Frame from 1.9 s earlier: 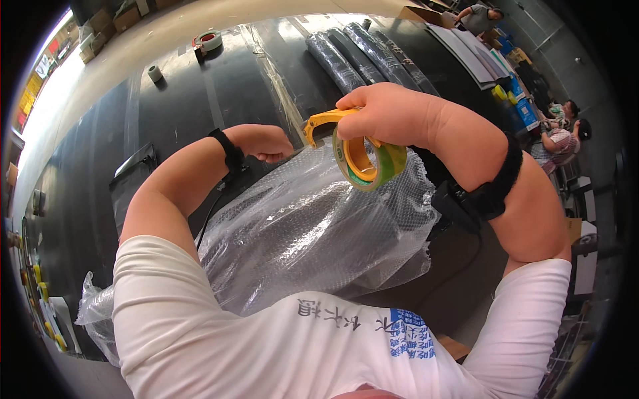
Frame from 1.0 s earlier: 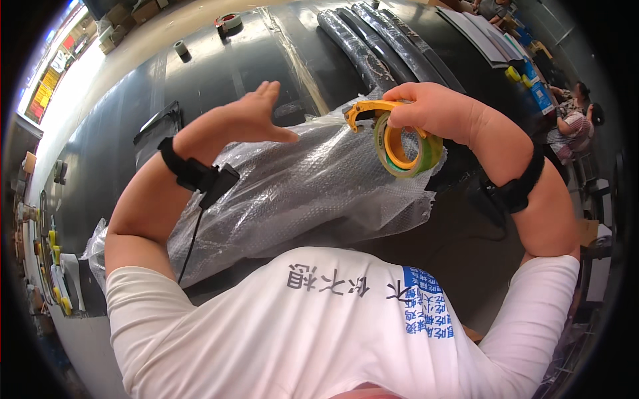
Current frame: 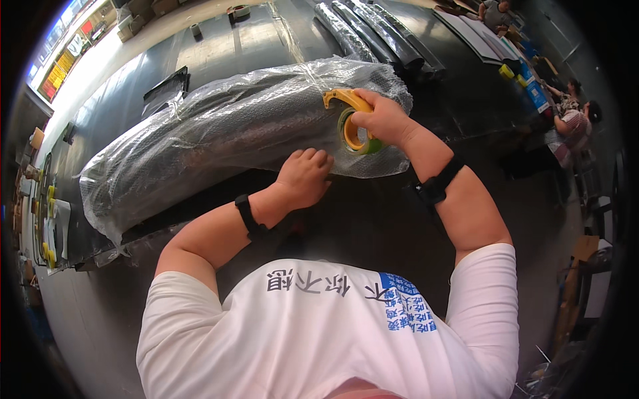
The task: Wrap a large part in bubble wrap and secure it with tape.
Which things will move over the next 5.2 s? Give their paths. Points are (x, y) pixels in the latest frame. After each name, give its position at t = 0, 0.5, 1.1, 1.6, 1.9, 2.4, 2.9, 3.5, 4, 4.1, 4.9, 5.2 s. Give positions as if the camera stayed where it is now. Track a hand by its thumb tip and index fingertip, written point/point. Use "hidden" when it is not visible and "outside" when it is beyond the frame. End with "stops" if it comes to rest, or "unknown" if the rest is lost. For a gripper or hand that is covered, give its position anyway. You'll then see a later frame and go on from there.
yellow tape dispenser with green-yellow tape roll: (354, 122) (388, 129) (345, 124) (333, 122) (355, 118) (351, 121) (347, 126) (346, 183) (346, 165) (347, 164) (438, 156) (429, 133)
long dark part in bubble wrap: (235, 135) (269, 125) (230, 122) (219, 127) (232, 127) (223, 131) (226, 131) (227, 131) (229, 131) (229, 133) (238, 129) (252, 129)
left hand: (321, 181)/(329, 149) (352, 150)/(353, 145) (365, 167)/(371, 166) (342, 150)/(349, 147) (310, 156)/(311, 154) (309, 131)/(305, 126) (314, 119)/(310, 84) (314, 117)/(317, 85) (332, 113)/(341, 90) (332, 110)/(342, 91) (329, 172)/(339, 153) (329, 168)/(331, 135)
right hand: (352, 115)/(354, 93) (357, 118)/(360, 90) (341, 124)/(347, 92) (335, 118)/(340, 90) (353, 112)/(352, 88) (350, 113)/(349, 92) (351, 127)/(355, 99) (346, 194)/(347, 162) (335, 148)/(337, 154) (338, 146)/(339, 154) (451, 166)/(440, 154) (437, 137)/(427, 132)

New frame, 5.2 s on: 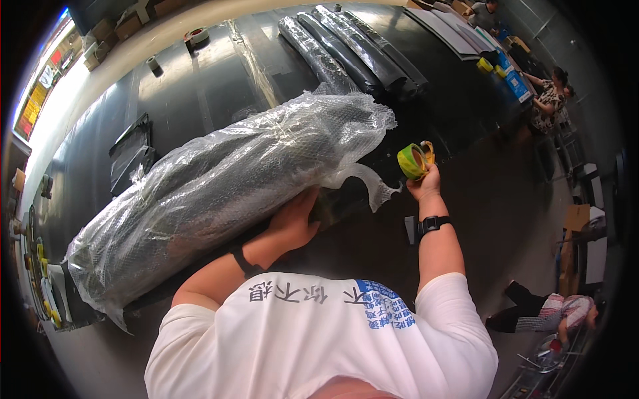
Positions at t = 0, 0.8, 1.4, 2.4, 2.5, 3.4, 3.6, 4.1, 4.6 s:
yellow tape dispenser with green-yellow tape roll: (416, 161) (401, 132) stops
long dark part in bubble wrap: (230, 190) (240, 170) (286, 229) (283, 224) (285, 221) (269, 236) (276, 234) (276, 241) (288, 242)
left hand: (317, 222)/(314, 187) (298, 106)/(253, 84) (346, 207)/(318, 173) (358, 289)/(340, 247) (359, 292)/(347, 246) (354, 187)/(359, 178) (376, 174)/(394, 164) (394, 212)/(392, 217) (417, 222)/(431, 204)
right hand: (425, 163)/(414, 157) (373, 217)/(366, 212) (362, 245)/(348, 235) (375, 242)/(350, 222) (369, 244)/(348, 228) (367, 247)/(353, 234) (370, 245)/(357, 233) (355, 234)/(346, 230) (341, 238)/(330, 225)

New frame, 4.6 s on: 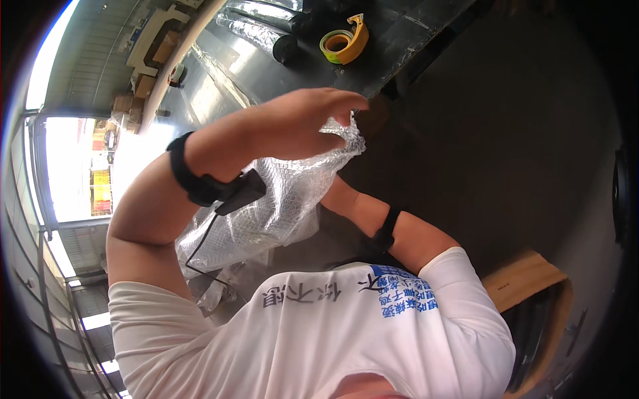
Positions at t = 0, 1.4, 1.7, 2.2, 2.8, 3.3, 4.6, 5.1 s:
yellow tape dispenser with green-yellow tape roll: (343, 43) (343, 43) (343, 43) (343, 43) (343, 43) (362, 40) (285, 196) (280, 195)
long dark part in bubble wrap: (260, 204) (252, 194) (233, 205) (228, 209) (230, 203) (228, 212) (190, 278) (199, 262)
left hand: (335, 147)/(357, 113) (305, 256)/(306, 213) (305, 256)/(305, 214) (306, 256)/(304, 214) (317, 249)/(313, 213) (316, 259)/(324, 233) (315, 239)/(243, 210) (311, 239)/(247, 208)
right hand: (300, 187)/(288, 178) (348, 177)/(352, 160) (319, 180)/(305, 156) (314, 162)/(307, 150) (340, 132)/(340, 118) (357, 43)/(372, 39) (307, 193)/(263, 172) (305, 193)/(261, 174)

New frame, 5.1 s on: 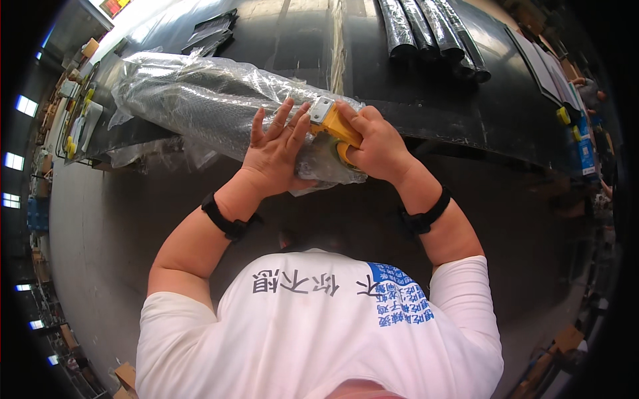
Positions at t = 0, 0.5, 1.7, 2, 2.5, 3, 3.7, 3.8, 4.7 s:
yellow tape dispenser with green-yellow tape roll: (339, 131) (346, 137) (285, 191) (283, 191) (298, 190) (331, 208) (377, 234) (396, 217) (412, 134)
long dark part in bubble wrap: (225, 108) (229, 110) (280, 112) (281, 115) (270, 111) (266, 111) (279, 131) (287, 122) (287, 122)
left hand: (309, 180)/(306, 113) (309, 182)/(310, 115) (299, 177)/(313, 176) (293, 180)/(322, 180) (288, 181)/(309, 176) (280, 192)/(305, 182) (363, 146)/(351, 129) (406, 138)/(378, 127) (394, 89)/(387, 88)
right hand: (350, 147)/(339, 105) (362, 161)/(350, 117) (286, 191)/(307, 177) (288, 190)/(299, 165) (279, 167)/(276, 148) (286, 180)/(281, 161) (378, 241)/(387, 213) (395, 231)/(404, 199) (415, 137)/(428, 114)

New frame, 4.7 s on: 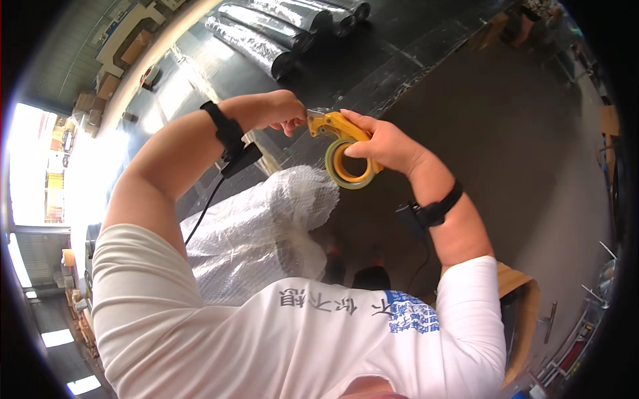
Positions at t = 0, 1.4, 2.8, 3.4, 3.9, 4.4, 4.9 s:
yellow tape dispenser with green-yellow tape roll: (346, 152) (352, 270) (315, 336) (330, 249) (267, 206) (221, 207) (188, 120)
long dark part in bubble wrap: (250, 239) (226, 268) (180, 263) (171, 253) (179, 237) (161, 275) (177, 269)
left hand: (295, 121)/(289, 127) (274, 249)/(298, 184) (290, 262)/(321, 231) (259, 155)/(259, 117) (150, 303)/(132, 296) (150, 310)/(148, 296) (208, 362)/(188, 326)
right hand: (351, 151)/(343, 114) (358, 264)/(336, 249) (308, 325)/(300, 322) (346, 255)/(323, 242) (281, 216)/(263, 200) (218, 223)/(222, 189) (187, 124)/(188, 117)

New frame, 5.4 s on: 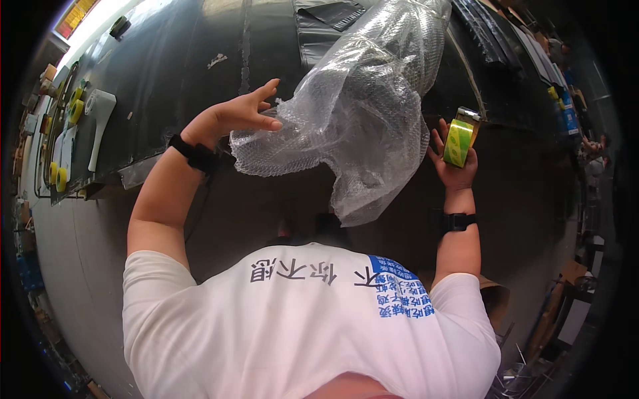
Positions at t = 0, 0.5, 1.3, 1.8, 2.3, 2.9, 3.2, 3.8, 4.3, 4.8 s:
yellow tape dispenser with green-yellow tape roll: (460, 139) (441, 132) (445, 173) (439, 201) (454, 208) (451, 175) (427, 179) (432, 196) (396, 177) (393, 175)
long dark part in bubble wrap: (371, 85) (376, 86) (373, 95) (370, 97) (380, 97) (386, 85) (383, 84) (375, 81) (386, 67) (386, 67)
left hand: (285, 126)/(285, 86) (332, 142)/(335, 120) (276, 175)/(282, 157) (290, 172)/(291, 140) (352, 190)/(385, 179) (401, 189)/(422, 174) (380, 175)/(393, 163) (392, 143)/(400, 147) (430, 133)/(423, 127) (423, 142)/(410, 143)
right hand: (469, 146)/(454, 121) (453, 137)/(436, 120) (452, 180)/(441, 165) (446, 209)/(438, 183) (459, 217)/(453, 188) (457, 183)/(445, 158) (441, 187)/(420, 158) (440, 208)/(433, 180) (402, 184)/(409, 161) (399, 182)/(416, 164)

